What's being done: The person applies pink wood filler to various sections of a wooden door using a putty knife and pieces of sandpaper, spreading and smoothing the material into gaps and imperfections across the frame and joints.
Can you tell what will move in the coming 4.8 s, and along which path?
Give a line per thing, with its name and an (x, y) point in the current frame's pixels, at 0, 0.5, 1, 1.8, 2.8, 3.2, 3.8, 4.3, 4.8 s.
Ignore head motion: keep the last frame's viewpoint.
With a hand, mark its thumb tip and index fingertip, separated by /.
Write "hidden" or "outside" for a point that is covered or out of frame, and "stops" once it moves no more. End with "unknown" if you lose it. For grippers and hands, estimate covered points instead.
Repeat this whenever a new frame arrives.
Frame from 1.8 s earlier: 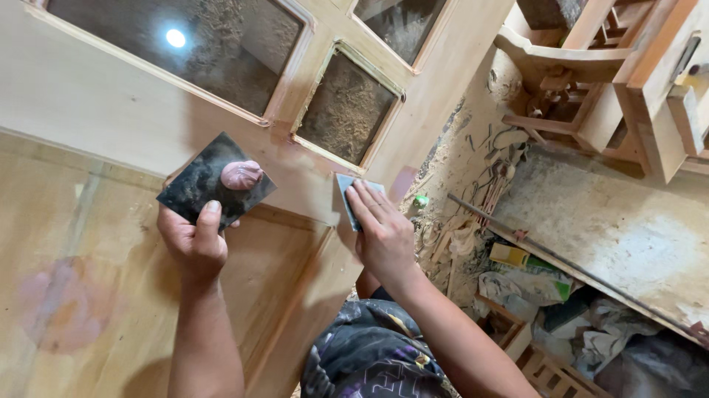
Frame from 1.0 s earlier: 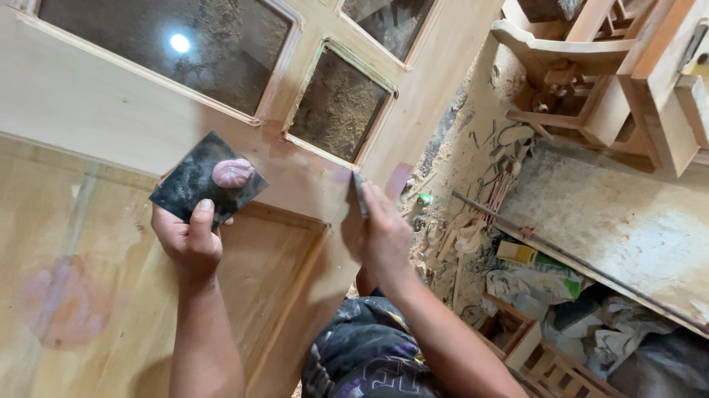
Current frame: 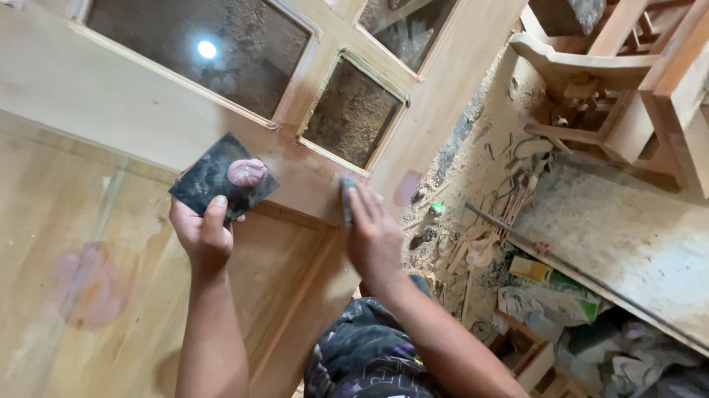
square metal plate with pink filler: (225, 181) (284, 203) (363, 190) (394, 266) outside outside outside outside outside
small dark putty scraper: (349, 200) (367, 215) (455, 201) (493, 289) outside outside outside outside outside
left hand: (218, 198)/(213, 168) (275, 220)/(265, 188) (356, 202)/(349, 178) (391, 284)/(372, 263) outside outside outside outside outside
right hand: (356, 220)/(350, 189) (377, 225)/(369, 201) (468, 206)/(453, 188) (510, 273)/(477, 303) outside outside outside outside outside

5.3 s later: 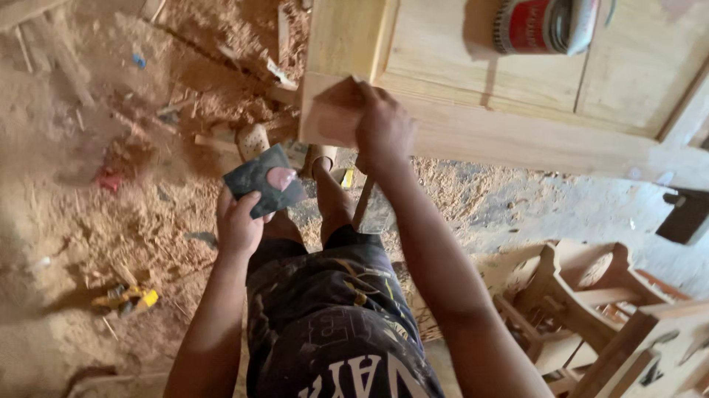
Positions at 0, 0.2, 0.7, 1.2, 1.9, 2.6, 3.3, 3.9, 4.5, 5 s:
square metal plate with pink filler: (264, 182) (250, 173) (278, 169) (250, 164) (182, 138) (213, 62) outside outside outside outside
small dark putty scraper: (361, 93) (307, 135) (369, 122) (357, 99) (323, 114) (288, 65) outside (237, 80) outside outside
left hand: (255, 195)/(252, 175) (240, 186)/(239, 163) (266, 179)/(268, 159) (236, 174)/(241, 154) (164, 150)/(163, 123) (204, 78)/(208, 53) outside outside outside outside
right hand: (370, 111)/(358, 78) (320, 145)/(306, 120) (362, 145)/(363, 110) (356, 114)/(360, 100) (342, 116)/(323, 106) (281, 78)/(279, 45) (303, 0)/outside (254, 79)/(259, 85) outside outside

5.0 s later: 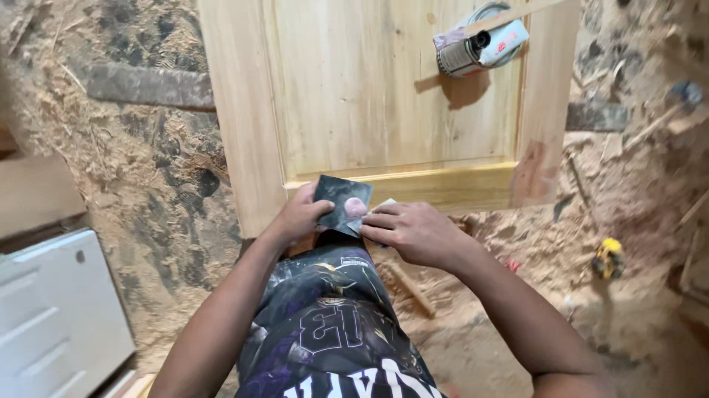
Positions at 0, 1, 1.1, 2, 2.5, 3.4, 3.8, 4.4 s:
square metal plate with pink filler: (342, 206) (266, 107) (270, 107) (203, 31) (219, 11) outside outside outside
small dark putty scraper: (374, 218) (385, 130) (378, 129) (367, 64) (409, 26) (383, 22) (401, 26) outside
left hand: (332, 206)/(340, 190) (255, 102)/(266, 97) (260, 102)/(274, 98) (190, 23)/(211, 22) outside outside outside outside
right hand: (387, 236)/(360, 228) (387, 136)/(388, 127) (381, 139)/(379, 133) (371, 68)/(369, 61) (411, 34)/(418, 18) (373, 34)/(390, 22) (387, 28)/(395, 27) outside

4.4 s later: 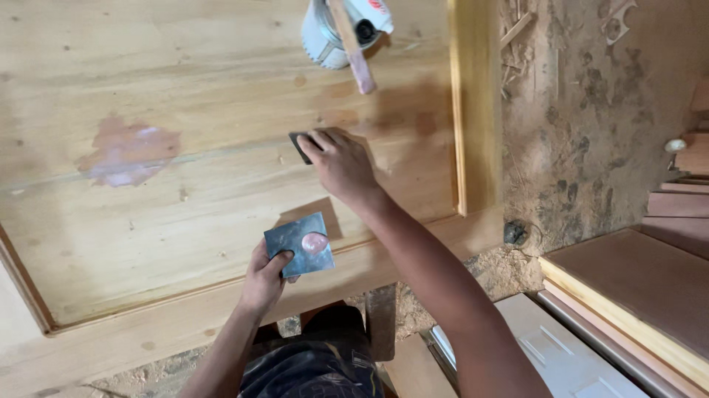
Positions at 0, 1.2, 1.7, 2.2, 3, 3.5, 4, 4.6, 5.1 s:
square metal plate with pink filler: (299, 245) (249, 239) (259, 244) (270, 244) (195, 262) (152, 275) (120, 283) (187, 301) (174, 314)
small dark putty scraper: (304, 146) (328, 168) (337, 165) (364, 225) (241, 227) (294, 208) (189, 254) (264, 234) (212, 264)
left hand: (290, 253)/(294, 234) (236, 252)/(236, 233) (248, 254)/(249, 236) (260, 251)/(261, 232) (185, 277)/(181, 257) (140, 293)/(136, 275) (109, 304)/(106, 284) (178, 317)/(170, 301) (166, 332)/(157, 313)
right hand: (319, 155)/(305, 138) (344, 168)/(326, 158) (355, 169)/(339, 163) (376, 225)/(365, 210) (255, 233)/(245, 219) (292, 217)/(293, 200) (198, 260)/(187, 247) (266, 238)/(263, 222) (215, 273)/(199, 258)

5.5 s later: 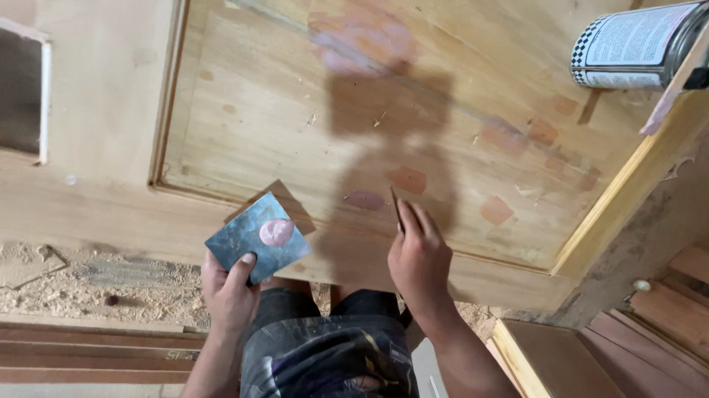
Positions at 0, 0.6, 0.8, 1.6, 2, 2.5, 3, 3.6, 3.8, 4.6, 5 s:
square metal plate with pink filler: (258, 239) (242, 230) (243, 212) (284, 180) (295, 143) (263, 167) (230, 181) (207, 186) (208, 188) (230, 183) (218, 184)
small dark putty scraper: (398, 211) (306, 146) (311, 159) (340, 201) (358, 214) (364, 168) (328, 131) (287, 141) (294, 78) (367, 172) (419, 140)
left hand: (249, 256)/(240, 233) (233, 245)/(224, 219) (233, 237)/(224, 210) (260, 179)/(275, 161) (273, 147)/(287, 123) (244, 178)/(252, 158) (209, 189)/(214, 169) (182, 197)/(187, 174) (184, 198)/(190, 176) (204, 195)/(211, 170) (189, 194)/(197, 172)
right hand: (404, 231)/(401, 204) (315, 157)/(302, 129) (320, 173)/(305, 145) (383, 215)/(333, 195) (396, 220)/(351, 205) (376, 182)/(360, 156) (336, 147)/(328, 124) (308, 147)/(287, 115) (315, 97)/(296, 67) (387, 190)/(372, 158) (412, 152)/(418, 141)

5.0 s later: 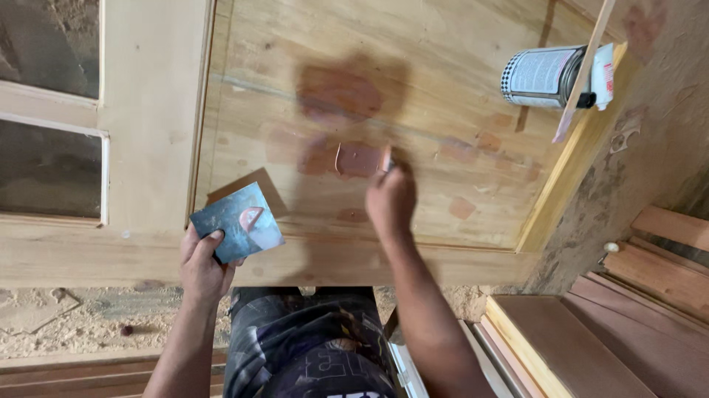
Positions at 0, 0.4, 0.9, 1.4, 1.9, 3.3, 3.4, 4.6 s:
square metal plate with pink filler: (237, 223) (221, 231) (238, 230) (253, 223) (261, 220) (251, 215) (249, 213) (231, 201)
small dark putty scraper: (388, 164) (280, 163) (365, 164) (369, 195) (396, 157) (356, 125) (353, 114) (344, 60)
left hand: (217, 235)/(220, 217) (200, 244)/(204, 223) (218, 244)/(221, 225) (235, 234)/(239, 217) (242, 230)/(245, 213) (235, 225)/(236, 208) (232, 220)/(233, 204) (212, 209)/(214, 191)
right hand: (384, 174)/(387, 164) (279, 185)/(276, 154) (375, 173)/(355, 160) (387, 198)/(366, 188) (411, 164)/(395, 146) (368, 141)/(349, 113) (356, 125)/(351, 97) (362, 75)/(350, 62)

